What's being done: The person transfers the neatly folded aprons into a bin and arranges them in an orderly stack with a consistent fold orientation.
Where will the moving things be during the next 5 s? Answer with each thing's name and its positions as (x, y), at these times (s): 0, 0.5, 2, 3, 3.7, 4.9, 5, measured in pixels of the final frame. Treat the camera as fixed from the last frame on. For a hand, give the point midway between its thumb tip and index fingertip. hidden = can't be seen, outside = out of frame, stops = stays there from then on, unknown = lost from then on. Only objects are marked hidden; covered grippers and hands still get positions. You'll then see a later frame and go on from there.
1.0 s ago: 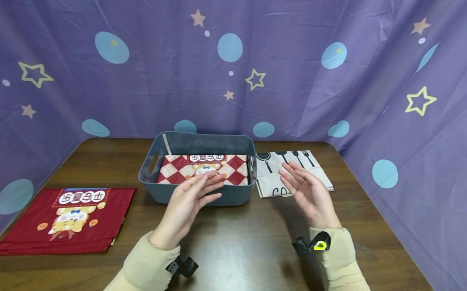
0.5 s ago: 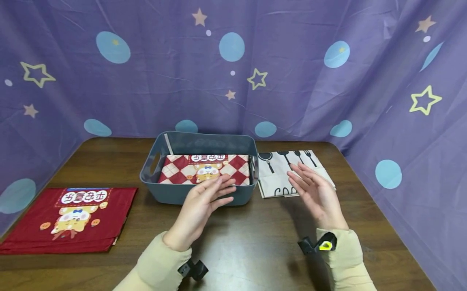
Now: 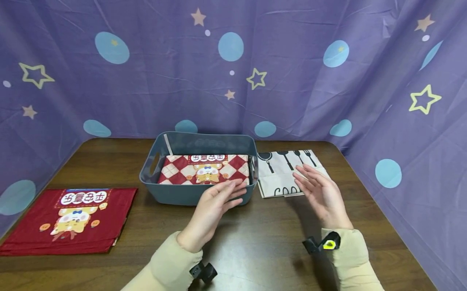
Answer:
left hand: (233, 181) (244, 185) (259, 200) unknown
right hand: (299, 167) (302, 168) (313, 168) (317, 166) (321, 168) (325, 172) (326, 173)

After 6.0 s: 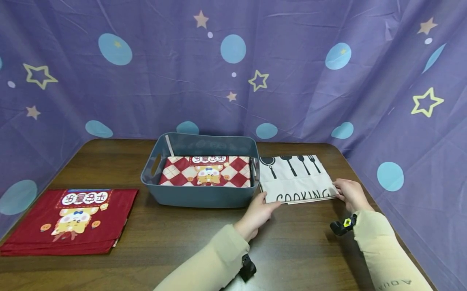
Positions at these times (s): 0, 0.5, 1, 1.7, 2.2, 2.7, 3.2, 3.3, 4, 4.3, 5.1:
white apron with black utensil print: (296, 178) (298, 182) (300, 186) (302, 191) (302, 191) (302, 192) (303, 194) (304, 195) (305, 197) (305, 198) (307, 204)
left hand: (268, 197) (267, 199) (267, 200) (270, 207) (271, 203) (267, 199) (262, 200) (262, 201) (263, 204) (264, 203) (266, 210)
right hand: (327, 182) (331, 185) (334, 189) (333, 195) (333, 195) (334, 192) (332, 194) (332, 195) (331, 195) (328, 197) (328, 203)

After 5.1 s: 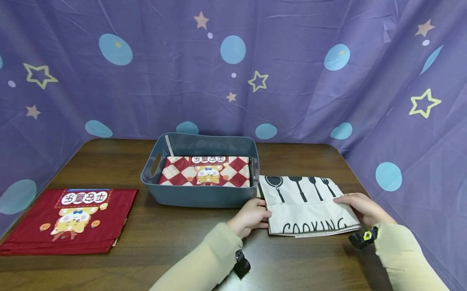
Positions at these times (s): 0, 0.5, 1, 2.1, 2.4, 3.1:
white apron with black utensil print: (306, 204) (308, 205) (309, 208) (311, 212) (312, 211) (315, 209)
left hand: (265, 210) (263, 206) (262, 205) (268, 207) (270, 206) (273, 202)

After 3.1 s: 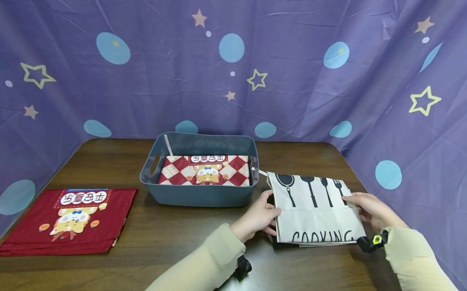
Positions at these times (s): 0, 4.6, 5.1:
white apron with black utensil print: (314, 208) (292, 184) (287, 184)
left hand: (272, 201) (240, 172) (234, 172)
right hand: (336, 200) (328, 174) unknown

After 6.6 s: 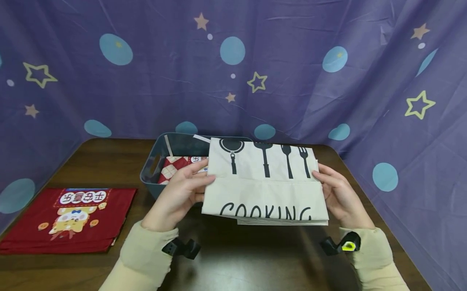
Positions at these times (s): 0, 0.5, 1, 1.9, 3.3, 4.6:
white apron with black utensil print: (265, 179) (259, 180) (253, 180) (243, 180) (229, 176) (220, 172)
left hand: (209, 167) (204, 167) (198, 166) (189, 166) (177, 162) (169, 157)
right hand: (306, 168) (300, 168) (297, 167) (287, 171) (271, 165) (262, 160)

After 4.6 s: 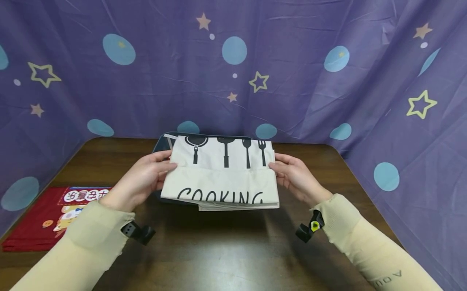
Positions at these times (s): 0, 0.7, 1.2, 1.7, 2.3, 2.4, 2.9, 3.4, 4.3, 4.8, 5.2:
white apron with black utensil print: (222, 171) (216, 163) (212, 156) (209, 150) (207, 148) (207, 149) (206, 151) (206, 158) (209, 170) stops
left hand: (171, 156) (166, 148) (164, 140) (163, 134) (161, 133) (161, 133) (160, 136) (155, 140) (150, 137) (146, 138) (144, 141)
right hand: (264, 159) (257, 150) (252, 144) (251, 139) (246, 139) (246, 139) (246, 142) (244, 146) (242, 140) (235, 141) (229, 145)

